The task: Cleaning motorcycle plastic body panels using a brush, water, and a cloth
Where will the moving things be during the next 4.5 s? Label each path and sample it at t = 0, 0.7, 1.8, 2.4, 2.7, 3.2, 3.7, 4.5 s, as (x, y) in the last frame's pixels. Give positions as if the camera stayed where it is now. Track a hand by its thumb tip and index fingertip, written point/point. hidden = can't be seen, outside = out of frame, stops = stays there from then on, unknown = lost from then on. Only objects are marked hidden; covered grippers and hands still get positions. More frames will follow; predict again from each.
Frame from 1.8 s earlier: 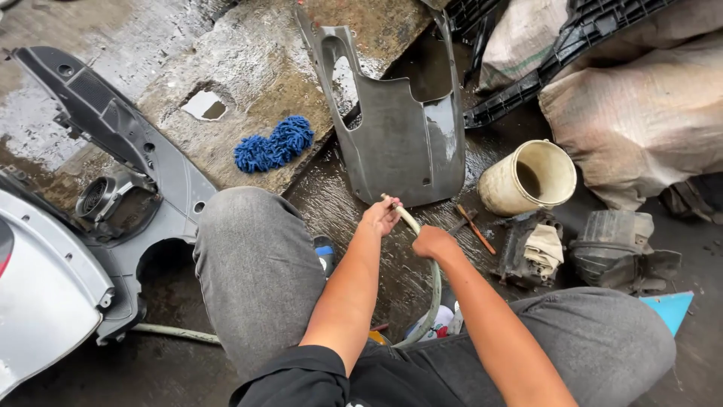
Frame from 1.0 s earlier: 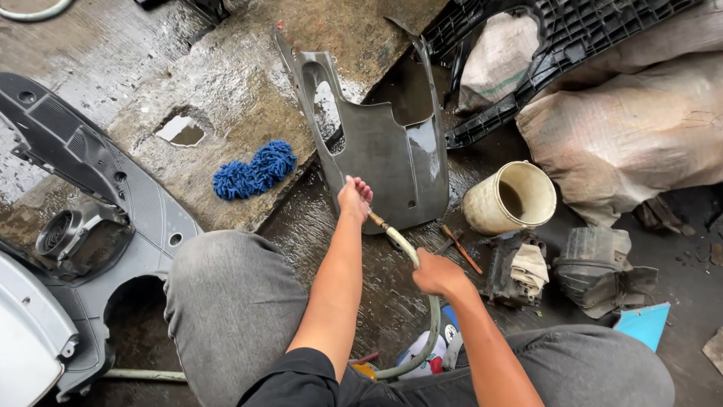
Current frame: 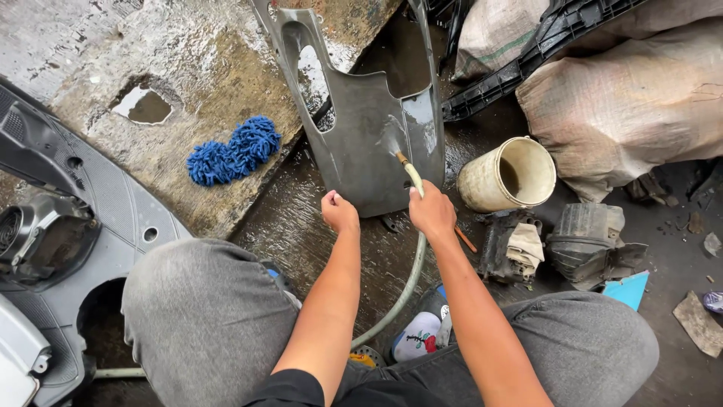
dark gray plastic motorcycle body panel: (368, 122) (359, 121) (356, 125) (368, 117) (367, 115) (391, 117) (418, 128) (420, 131)
pale green water hose with brass nozzle: (424, 232) (408, 188) (410, 218) (433, 251) (435, 251) (444, 253) (440, 227) (445, 208)
left hand: (337, 196)/(336, 191) (337, 193)/(334, 187) (326, 197)/(323, 186) (347, 206)/(347, 199) (348, 201)/(342, 203) (366, 177)/(343, 162) (380, 135)/(390, 112) (407, 101)/(407, 106)
right hand: (414, 190)/(419, 188) (393, 146)/(398, 139) (387, 189)/(389, 178) (413, 219)/(412, 214) (421, 218)/(421, 212) (437, 212)/(443, 204) (439, 189)/(444, 179) (450, 171)/(451, 165)

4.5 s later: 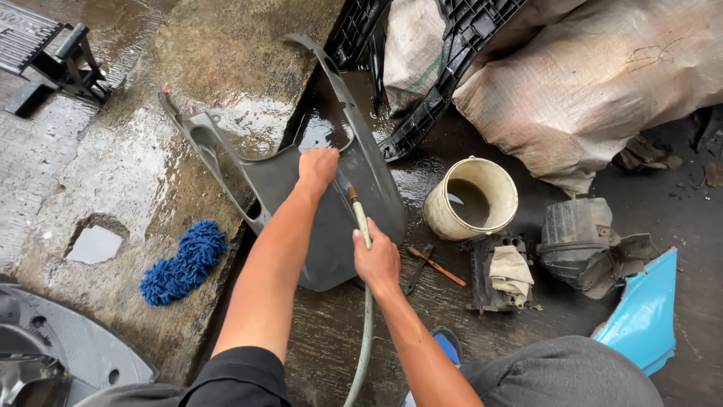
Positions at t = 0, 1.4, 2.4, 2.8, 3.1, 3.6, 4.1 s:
dark gray plastic motorcycle body panel: (322, 201) (295, 186) (314, 184) (319, 185) (293, 190) (268, 203) (257, 213)
pale green water hose with brass nozzle: (368, 269) (397, 259) (395, 297) (370, 312) (381, 284) (429, 265) (450, 257)
left hand: (326, 160)/(330, 163) (288, 156)/(309, 142) (296, 145)/(303, 149) (308, 157)/(312, 154) (287, 156)/(294, 165) (259, 172)/(270, 177) (250, 184)/(258, 189)
right hand: (358, 233)/(366, 221) (386, 228)/(396, 205) (369, 273)/(369, 257) (344, 287)/(340, 272) (364, 251)/(370, 234) (422, 228)/(434, 208) (459, 214)/(474, 202)

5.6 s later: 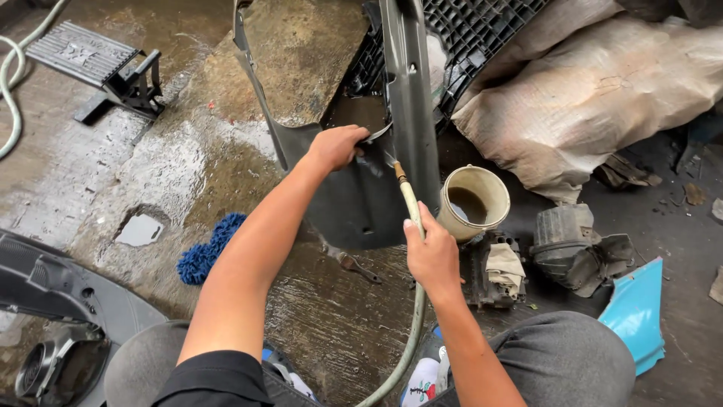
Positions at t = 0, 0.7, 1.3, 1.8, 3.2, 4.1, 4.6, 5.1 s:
dark gray plastic motorcycle body panel: (364, 170) (371, 128) (353, 143) (330, 171) (246, 200) (282, 188) (256, 193) (252, 200)
pale green water hose with brass nozzle: (419, 246) (388, 251) (378, 244) (335, 263) (240, 269) (242, 258) (239, 258) (233, 278)
left hand: (361, 153)/(360, 142) (350, 116)/(340, 112) (356, 141)/(342, 135) (357, 155)/(351, 146) (249, 191)/(250, 182) (248, 172)/(251, 181) (260, 191)/(256, 186) (238, 173)/(252, 185)
right hand: (408, 227)/(416, 208) (382, 234)/(389, 216) (369, 236)/(375, 222) (333, 252)/(338, 251) (265, 253)/(273, 246) (263, 250)/(269, 243) (262, 249)/(271, 242) (253, 262)/(264, 256)

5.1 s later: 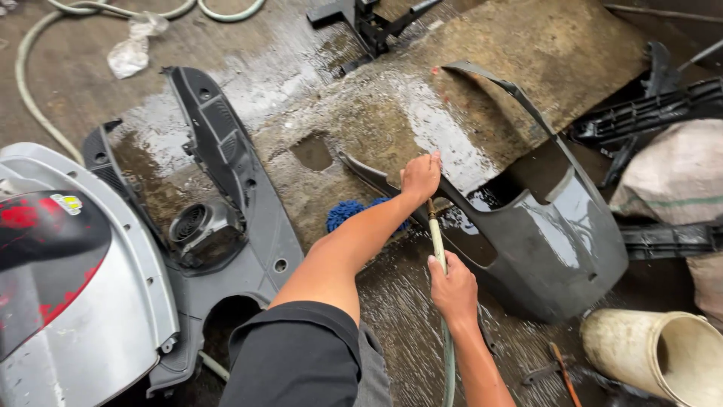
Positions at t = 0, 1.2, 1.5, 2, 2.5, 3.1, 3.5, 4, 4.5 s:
dark gray plastic motorcycle body panel: (529, 232) (521, 236) (519, 227) (543, 212) stops
pale green water hose with brass nozzle: (443, 285) (459, 315) (508, 358) (538, 392) (505, 378) (501, 382) (509, 384) stops
left hand: (440, 153)/(437, 169) (397, 184)/(388, 180) (461, 231)/(453, 227) (503, 265)/(482, 264) (472, 285)/(456, 282) (491, 279)/(481, 285) outside (649, 307)/(653, 307) (643, 305)/(658, 294)
right hand: (431, 260)/(436, 257) (445, 284)/(449, 279) (502, 322)/(503, 320) (507, 344)/(504, 330) (503, 364)/(510, 352) (479, 354)/(482, 361) (699, 291)/(693, 287) (594, 330)/(589, 320) (628, 348)/(625, 337)

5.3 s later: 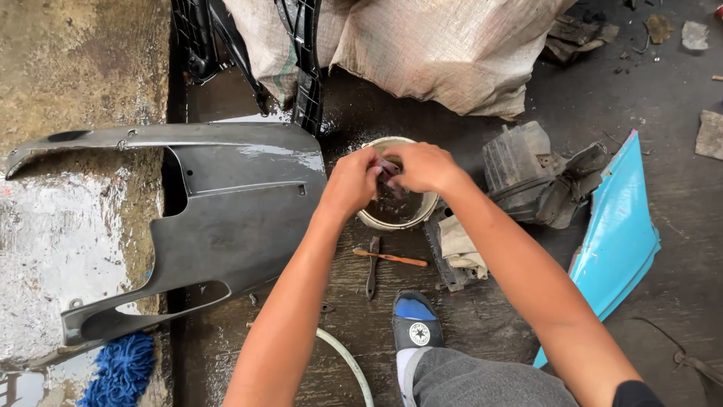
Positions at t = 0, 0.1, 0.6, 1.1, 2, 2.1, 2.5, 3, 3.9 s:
small purple cloth: (387, 172) (378, 171) (370, 190) (389, 169) (402, 162) (399, 167) (405, 163) (405, 145) (391, 167)
left hand: (378, 169)/(376, 169) (374, 173)/(373, 173) (353, 174)/(353, 172) (383, 156)/(375, 160) (379, 143)/(372, 148) (384, 140)/(375, 137) (387, 164)/(389, 148) (394, 155)/(391, 157) (393, 179)/(391, 152)
right hand: (390, 183)/(388, 167) (376, 184)/(379, 177) (383, 191)/(388, 187) (412, 201)/(410, 186) (409, 179)/(415, 128) (406, 187)/(390, 133) (416, 161)/(426, 173) (420, 134)/(418, 149) (406, 177)/(388, 154)

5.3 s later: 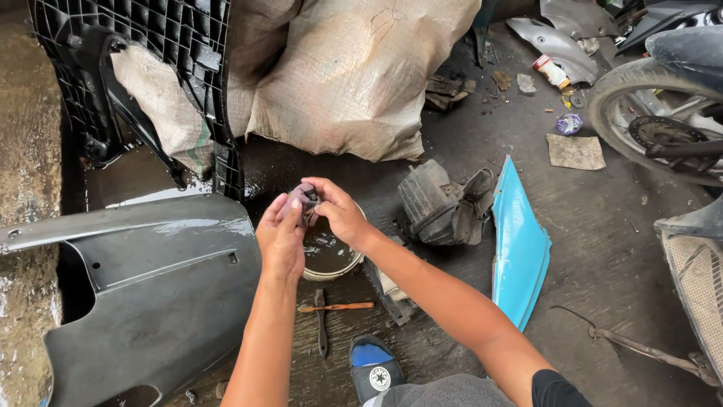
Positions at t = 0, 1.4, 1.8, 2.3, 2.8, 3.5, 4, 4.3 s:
dark gray plastic motorcycle body panel: (130, 305) (146, 306) (151, 356) outside outside outside stops
small purple cloth: (302, 201) (329, 211) (339, 208) (274, 215) (160, 370) (179, 402) (140, 380) (165, 378)
left hand: (297, 200)/(284, 197) (150, 301)/(111, 308) (151, 341)/(115, 343) (186, 392)/(144, 373) outside outside outside outside
right hand: (318, 211)/(303, 179) (333, 208)/(324, 190) (344, 205)/(331, 185) (284, 218)/(255, 194) (178, 375)/(141, 370) (192, 401)/(168, 405) (148, 380)/(129, 383) (183, 376)/(157, 388)

